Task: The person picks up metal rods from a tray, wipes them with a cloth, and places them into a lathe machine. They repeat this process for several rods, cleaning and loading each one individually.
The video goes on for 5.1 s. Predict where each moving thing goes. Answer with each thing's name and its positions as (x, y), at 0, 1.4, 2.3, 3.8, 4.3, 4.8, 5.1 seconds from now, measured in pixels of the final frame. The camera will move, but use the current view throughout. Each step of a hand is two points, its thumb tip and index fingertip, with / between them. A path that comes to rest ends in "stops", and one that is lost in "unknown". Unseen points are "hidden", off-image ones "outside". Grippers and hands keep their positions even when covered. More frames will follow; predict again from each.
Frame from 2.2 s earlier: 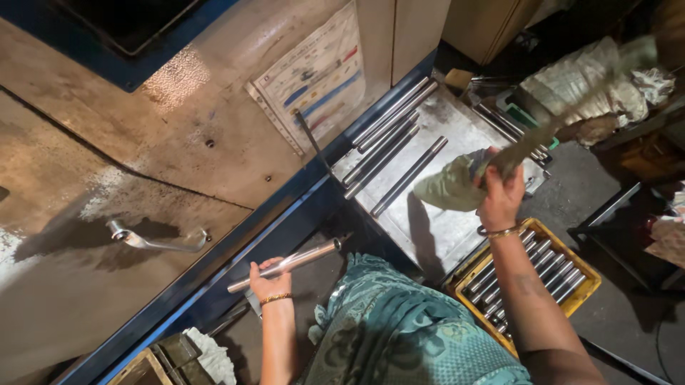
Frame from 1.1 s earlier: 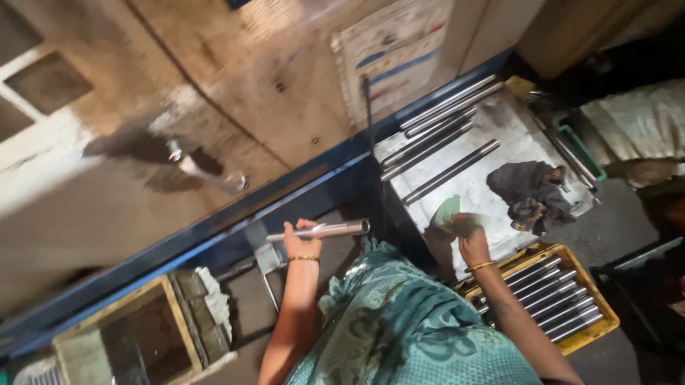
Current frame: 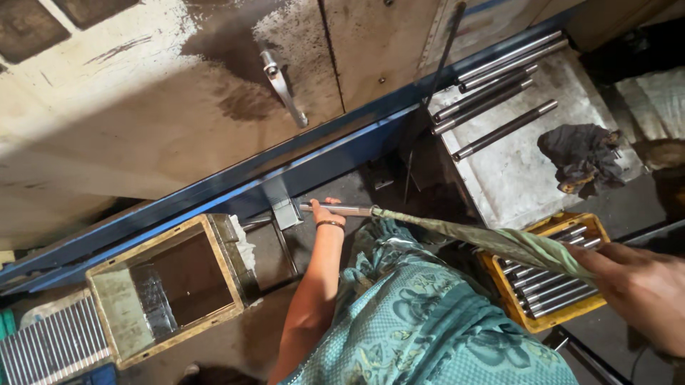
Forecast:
shiny hollow steel tube: (338, 210) (364, 212) (360, 228) (360, 220) (356, 211) (347, 212) (367, 216)
green cloth on a thin cleaning rod: (503, 242) (399, 218) (341, 268) hidden (543, 279) (551, 271) (521, 280)
left hand: (307, 197)/(324, 199) (345, 190)/(355, 199) (381, 203)/(376, 210) (363, 230)/(355, 218) (357, 215)/(361, 206) (352, 219)/(363, 210) (370, 221)/(381, 215)
right hand: (594, 276)/(565, 244) (394, 237)/(409, 194) (409, 187)/(401, 190) unknown

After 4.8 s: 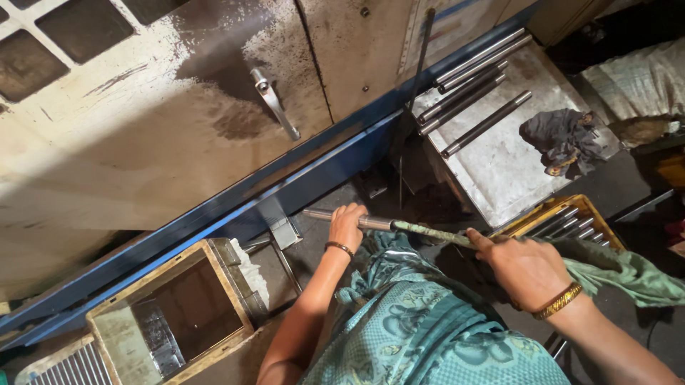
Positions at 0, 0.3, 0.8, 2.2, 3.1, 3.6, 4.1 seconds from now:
shiny hollow steel tube: (349, 219) (369, 221) (341, 214) (377, 201) (395, 229) (364, 253) (317, 223)
green cloth on a thin cleaning rod: (557, 257) (528, 269) (494, 281) (394, 230) (364, 295) (502, 186) hidden
left hand: (354, 225)/(365, 216) (373, 225)/(383, 219) (354, 219)/(361, 217) (385, 215)/(385, 215) (408, 252)/(391, 267) (367, 276)/(337, 276) (331, 230)/(310, 227)
right hand: (490, 257)/(468, 225) (456, 250)/(437, 220) (600, 318)/(580, 285) (472, 213)/(446, 203) (430, 140)/(425, 148) (584, 133)/(590, 130) unknown

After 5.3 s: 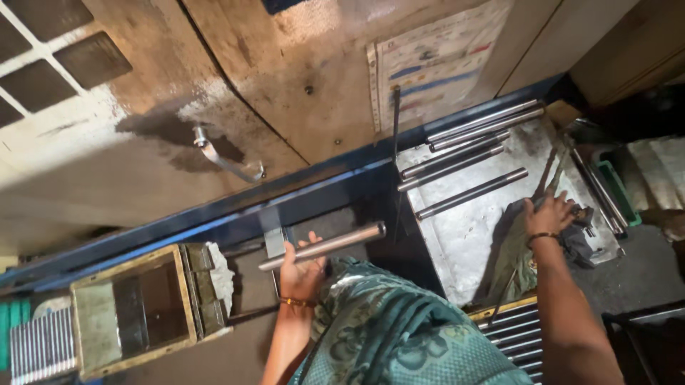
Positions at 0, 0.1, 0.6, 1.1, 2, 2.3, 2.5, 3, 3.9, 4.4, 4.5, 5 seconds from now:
shiny hollow steel tube: (323, 247) (326, 250) (347, 275) (357, 288) (312, 308) (302, 301) (301, 297) (313, 293) (326, 283) (330, 288) (333, 289) (330, 284)
left hand: (289, 244)/(298, 245) (298, 241)/(307, 244) (333, 264)/(346, 248) (352, 262)/(362, 265) (296, 291)/(304, 292) (284, 281)/(290, 283) (278, 278)/(285, 283) (292, 290)/(296, 282) (323, 260)/(334, 262) (328, 271)/(339, 272) (327, 273)/(335, 274) (348, 291)/(345, 276)
right hand: (518, 197)/(548, 177) (500, 200)/(517, 179) (374, 317)/(341, 290) (355, 312)/(340, 299) (325, 331)/(309, 318) (330, 319)/(317, 317) (335, 320)/(322, 314) (341, 306)/(330, 289) (326, 311)/(306, 302) (324, 315)/(310, 297) (325, 312)/(311, 294) (322, 302)/(308, 285)

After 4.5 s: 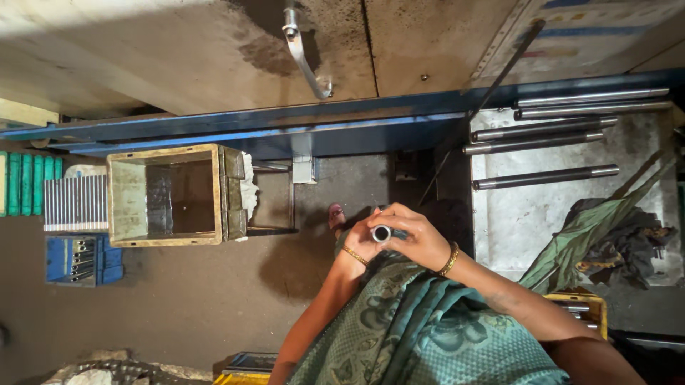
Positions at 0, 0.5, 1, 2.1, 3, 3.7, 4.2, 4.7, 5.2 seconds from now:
shiny hollow steel tube: (382, 229) (378, 223) (384, 228) (392, 241) (385, 240) (384, 235) (384, 228) (379, 225) (377, 228)
left hand: (371, 213)/(380, 216) (387, 237)/(388, 221) (389, 235)/(389, 221) (399, 235)/(397, 219) (402, 247)/(398, 232) (380, 248)/(376, 243) (378, 243)/(381, 235) (399, 222)/(387, 212) (405, 222)/(392, 223)
right hand: (380, 246)/(371, 225) (376, 237)/(365, 217) (383, 242)/(373, 222) (378, 270)/(364, 240) (371, 263)/(375, 250) (368, 257)/(370, 246) (366, 245)/(370, 236) (362, 237)/(367, 225) (361, 249)/(359, 237)

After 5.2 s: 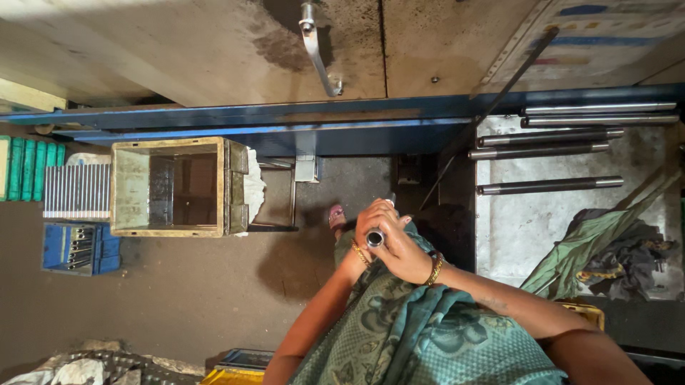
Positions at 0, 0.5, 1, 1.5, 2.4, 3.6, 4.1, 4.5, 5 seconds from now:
shiny hollow steel tube: (381, 225) (381, 227) (377, 229) (377, 228) (374, 231) (341, 227) (332, 213) (412, 179) (532, 278)
left hand: (408, 220)/(395, 221) (406, 221)/(400, 220) (403, 224)/(393, 225) (402, 224)/(393, 224) (393, 222)/(387, 222) (371, 222)/(360, 229) (346, 209)/(335, 215) (427, 198)/(424, 181) (496, 261)/(497, 253)
right hand: (365, 244)/(363, 231) (365, 244)/(362, 230) (365, 241)/(367, 226) (367, 239)/(367, 224) (367, 248)/(364, 241) (380, 232)/(376, 202) (369, 230)/(366, 214) (412, 211)/(424, 187) (510, 295)/(520, 294)

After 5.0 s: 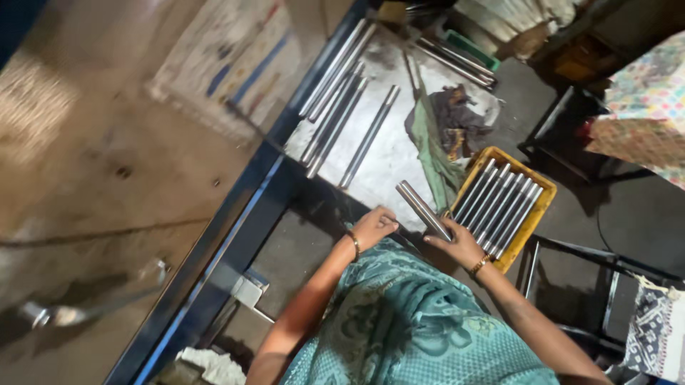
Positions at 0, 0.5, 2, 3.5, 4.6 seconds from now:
shiny hollow steel tube: (425, 212) (461, 228) (477, 222) (364, 232) (369, 231)
dark grey rag: (458, 123) (447, 136) (440, 165) (425, 169) (425, 169)
small grey snap gauge: hidden hidden (434, 130) (341, 235) (353, 241)
left hand: (395, 226)/(392, 218) (456, 171)/(468, 150) (442, 140)/(418, 123) (323, 207)/(340, 220) (340, 204)/(352, 224)
right hand: (426, 240)/(431, 229) (450, 252)/(459, 245) (468, 243)/(478, 238) (381, 250)/(391, 232) (384, 251)/(394, 234)

